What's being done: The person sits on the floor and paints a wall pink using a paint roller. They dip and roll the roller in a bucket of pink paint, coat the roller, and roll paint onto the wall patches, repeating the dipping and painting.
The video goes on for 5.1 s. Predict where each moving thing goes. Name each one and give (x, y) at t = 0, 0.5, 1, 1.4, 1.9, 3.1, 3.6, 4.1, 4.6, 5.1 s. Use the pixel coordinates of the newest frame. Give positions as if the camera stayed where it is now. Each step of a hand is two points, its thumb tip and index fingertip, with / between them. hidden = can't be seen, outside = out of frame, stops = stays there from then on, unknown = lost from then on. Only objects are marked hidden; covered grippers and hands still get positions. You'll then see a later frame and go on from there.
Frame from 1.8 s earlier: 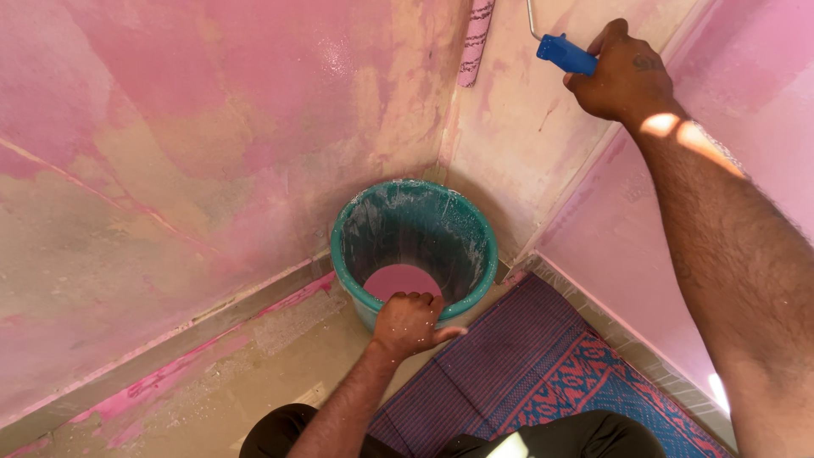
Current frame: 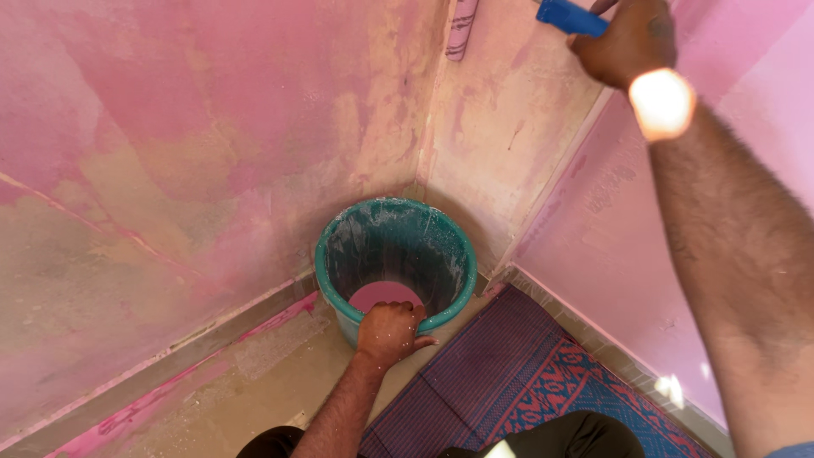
paint roller with blue handle: (549, 11) (562, 5) outside outside outside hidden (561, 115) (588, 254) (493, 205) (531, 258)
teal plastic paint bucket: (396, 267) (399, 271) (407, 276) (404, 271) (405, 270) (408, 279) stops
left hand: (433, 346)/(414, 320) (424, 342)/(412, 318) (421, 360)/(405, 338) (423, 348)/(407, 324) (423, 347)/(407, 321) (427, 364)/(406, 340) stops

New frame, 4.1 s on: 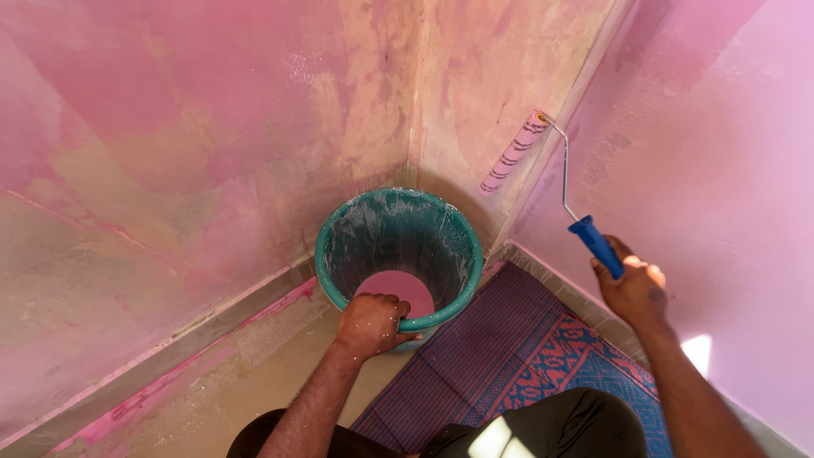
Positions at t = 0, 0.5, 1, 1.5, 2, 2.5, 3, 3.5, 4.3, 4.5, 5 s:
paint roller with blue handle: (581, 226) (483, 181) (524, 233) (543, 247) (459, 195) (477, 105) (501, 64) (417, 156) (281, 228) (356, 189) (469, 157)
right hand: (590, 258)/(605, 233) (494, 209)/(499, 185) (540, 260)/(541, 233) (556, 274)/(558, 247) (469, 215)/(473, 188) (493, 140)/(504, 107) (519, 111)/(533, 70) (430, 193)/(434, 161) (320, 256)/(307, 218) (388, 216)/(380, 183) (479, 191)/(492, 162)

